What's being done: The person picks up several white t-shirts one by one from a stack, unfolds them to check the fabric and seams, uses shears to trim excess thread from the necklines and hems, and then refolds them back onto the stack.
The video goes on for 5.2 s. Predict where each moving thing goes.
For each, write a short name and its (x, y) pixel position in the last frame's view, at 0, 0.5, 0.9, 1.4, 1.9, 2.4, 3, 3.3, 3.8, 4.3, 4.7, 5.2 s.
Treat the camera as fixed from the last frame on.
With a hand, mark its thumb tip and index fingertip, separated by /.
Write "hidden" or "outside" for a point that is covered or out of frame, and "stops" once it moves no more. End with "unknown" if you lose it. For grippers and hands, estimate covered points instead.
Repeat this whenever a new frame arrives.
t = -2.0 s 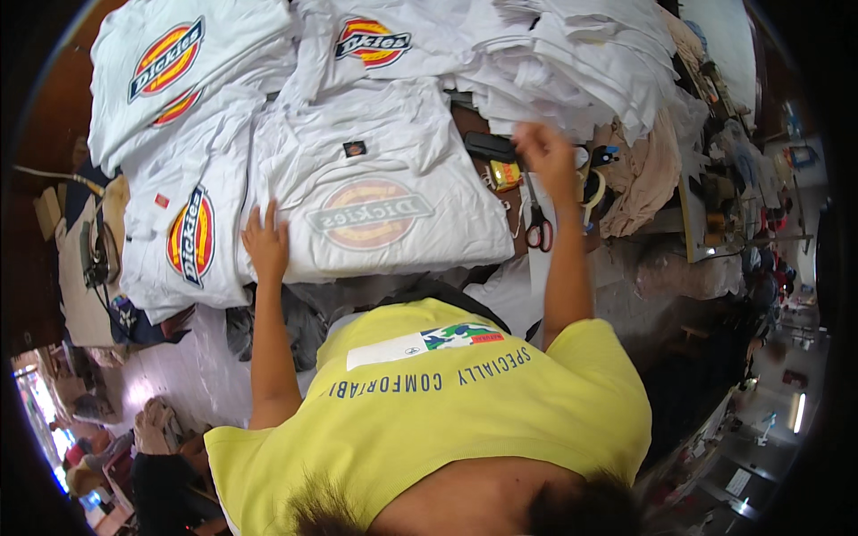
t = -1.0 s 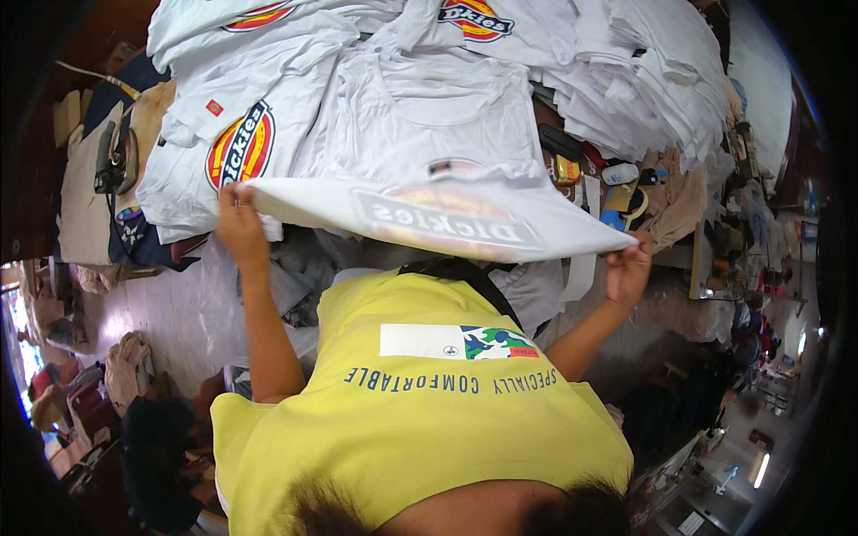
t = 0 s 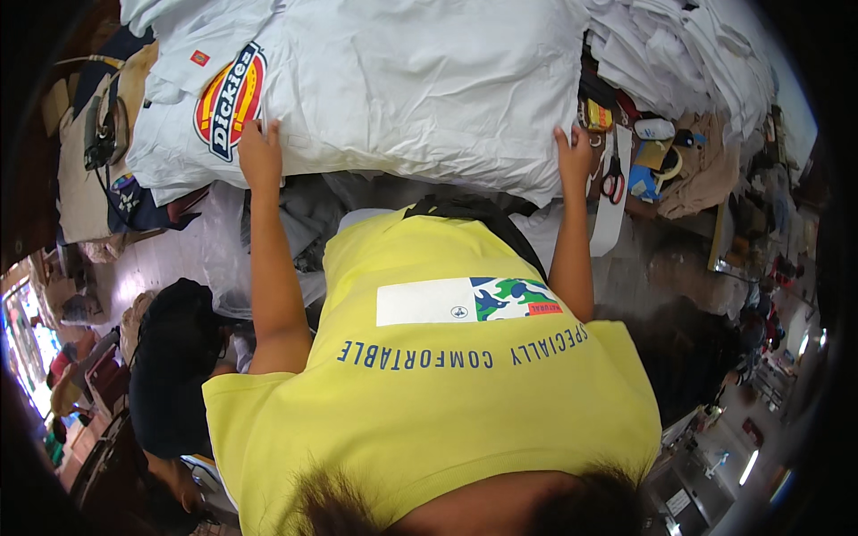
inside-out white Dickies t-shirt: (422, 74) (423, 56) (416, 55) (420, 59) (433, 57) (439, 57) (431, 42) (434, 49) (450, 47) (432, 49) stops
left hand: (276, 121)/(258, 122) (261, 64)/(247, 57) (418, 154)/(413, 112) (322, 142)/(300, 109) (305, 121)/(303, 104) (319, 103)/(321, 92) (289, 84)/(281, 71) (257, 118)/(259, 109) (345, 65)/(349, 51) (463, 242)/(497, 218) (456, 242)/(488, 227) (476, 250)/(509, 214)
right hand: (560, 130)/(572, 129) (573, 70)/(590, 63) (490, 151)/(493, 121) (518, 159)/(544, 132) (542, 165)/(578, 147) (552, 163)/(563, 151) (565, 124)/(568, 121) (596, 161)/(594, 155) (564, 156)/(562, 149) (501, 264)/(510, 241) (505, 250)/(509, 241) (508, 254)/(519, 239)

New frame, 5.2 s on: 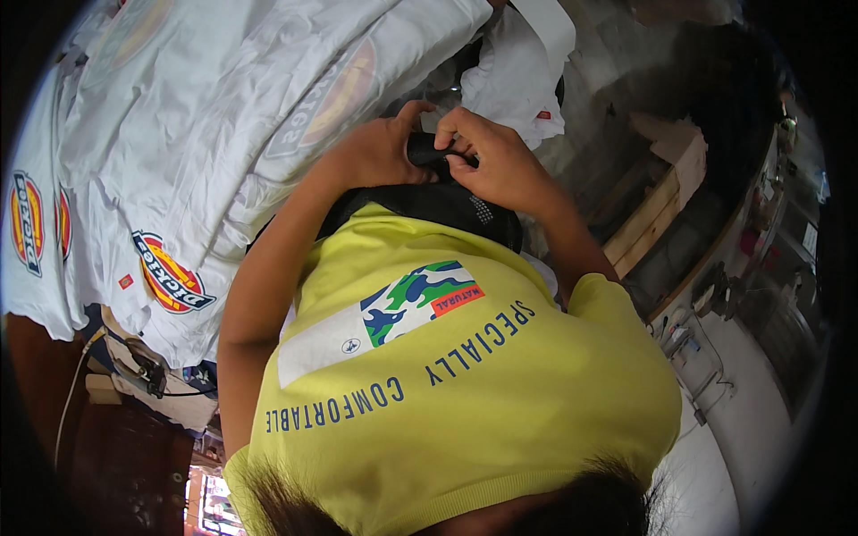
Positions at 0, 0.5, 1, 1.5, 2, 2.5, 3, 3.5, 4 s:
left hand: (430, 176)/(429, 108) (436, 166)/(437, 110) (413, 141)/(448, 64) (410, 110)/(439, 51) (438, 141)/(461, 65) (442, 142)/(465, 66) (428, 136)/(455, 50) (410, 138)/(426, 95) (183, 261)/(180, 262)
right hand: (456, 159)/(449, 139) (469, 138)/(462, 112) (474, 117)/(471, 88) (476, 112)/(477, 101) (488, 128)/(490, 115) (484, 119)/(480, 109) (489, 108)/(498, 83) (486, 126)/(478, 107) outside

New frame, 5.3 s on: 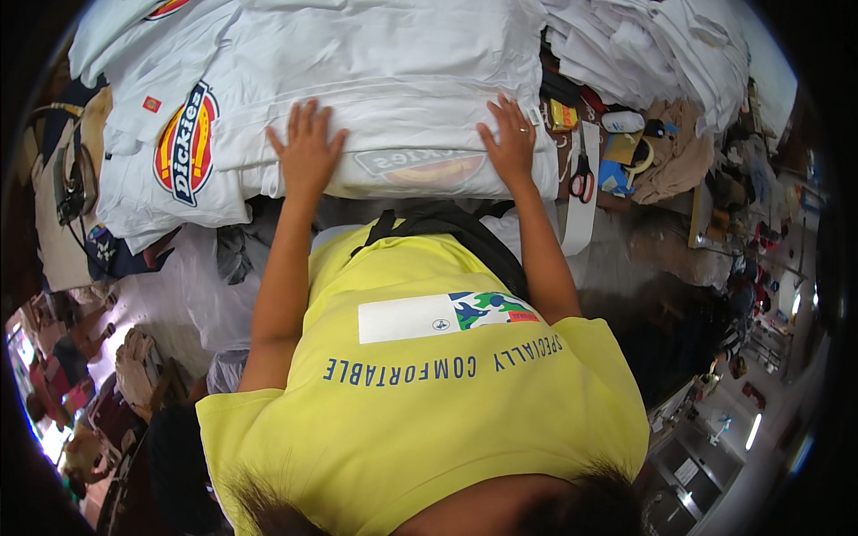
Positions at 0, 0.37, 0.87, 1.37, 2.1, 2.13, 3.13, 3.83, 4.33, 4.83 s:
inside-out white Dickies t-shirt: (389, 60) (366, 61) (360, 72) (386, 58) (393, 61) (393, 66) (412, 99) (383, 99) (385, 79) (397, 70)
left hand: (341, 132)/(326, 108) (211, 133)/(198, 129) (201, 129)/(209, 130) (209, 127)/(210, 128) (199, 147)/(203, 138) (201, 153)/(204, 145) (276, 170)/(278, 174) (251, 163)/(231, 170) (219, 127)/(211, 134) (332, 123)/(331, 134)
right hand: (481, 126)/(494, 105) (525, 90)/(536, 78) (529, 85)/(530, 84) (533, 87)/(528, 90) (545, 139)/(544, 129) (547, 147)/(544, 138) (540, 176)/(543, 168) (547, 165)/(549, 164) (548, 158)/(552, 149) (570, 171)/(582, 159)

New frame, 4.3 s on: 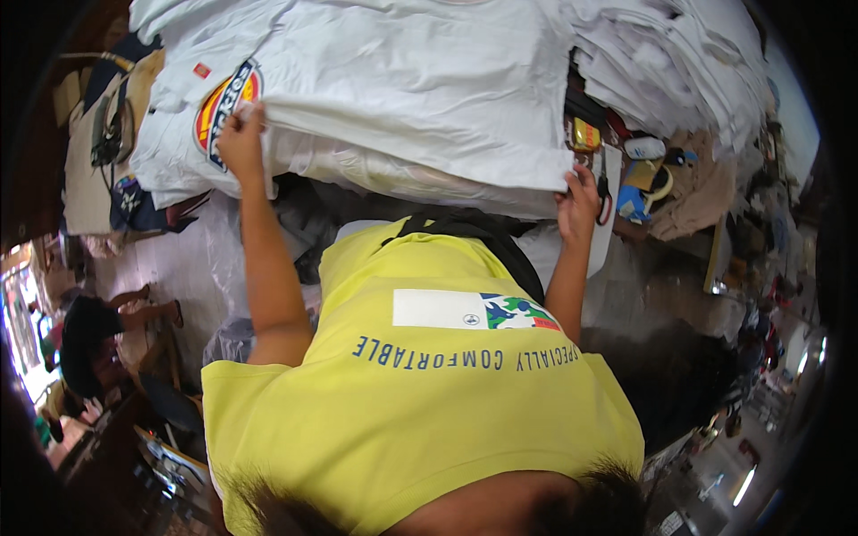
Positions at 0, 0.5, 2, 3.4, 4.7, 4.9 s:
inside-out white Dickies t-shirt: (416, 78) (428, 73) (435, 78) (432, 85) (426, 79) (427, 80)
red and black handled shears: (603, 190) (602, 177) (495, 187) (488, 197) (473, 181) (478, 189)
left hand: (258, 104)/(250, 110) (364, 117)/(362, 128) (456, 171)/(450, 160) (453, 171)/(450, 158) (441, 166)/(436, 156) (437, 163)/(433, 154)
right hand: (567, 172)/(572, 164) (589, 192)/(602, 181) (487, 221)/(504, 187) (492, 233)/(498, 195) (471, 224)/(483, 178) (476, 226)/(486, 187)

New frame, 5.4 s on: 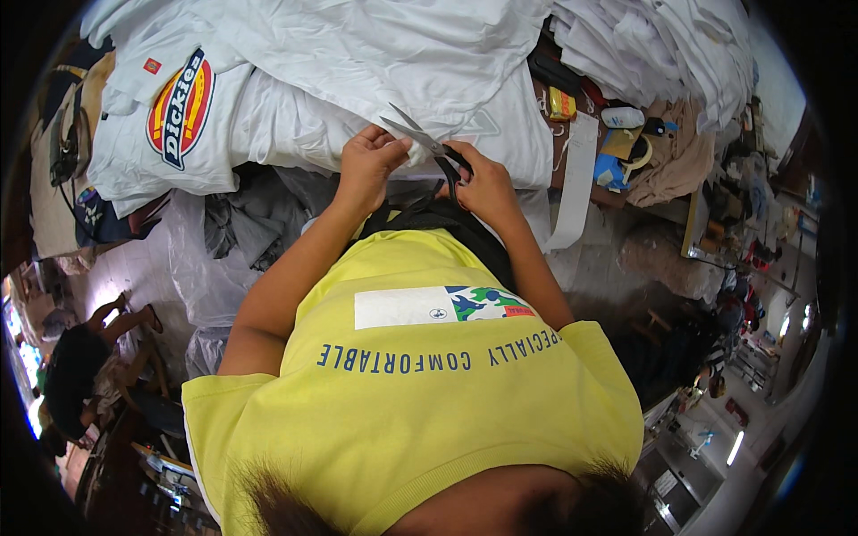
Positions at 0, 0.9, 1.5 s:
inside-out white Dickies t-shirt: (395, 47) (390, 27) (405, 38)
red and black handled shears: (438, 149) (589, 164) (590, 205)
left hand: (406, 140)/(401, 127) (371, 106)/(376, 110) (461, 123)/(462, 95)
right hand: (440, 191)/(450, 149) (584, 176)/(597, 162) (626, 187)/(641, 164)

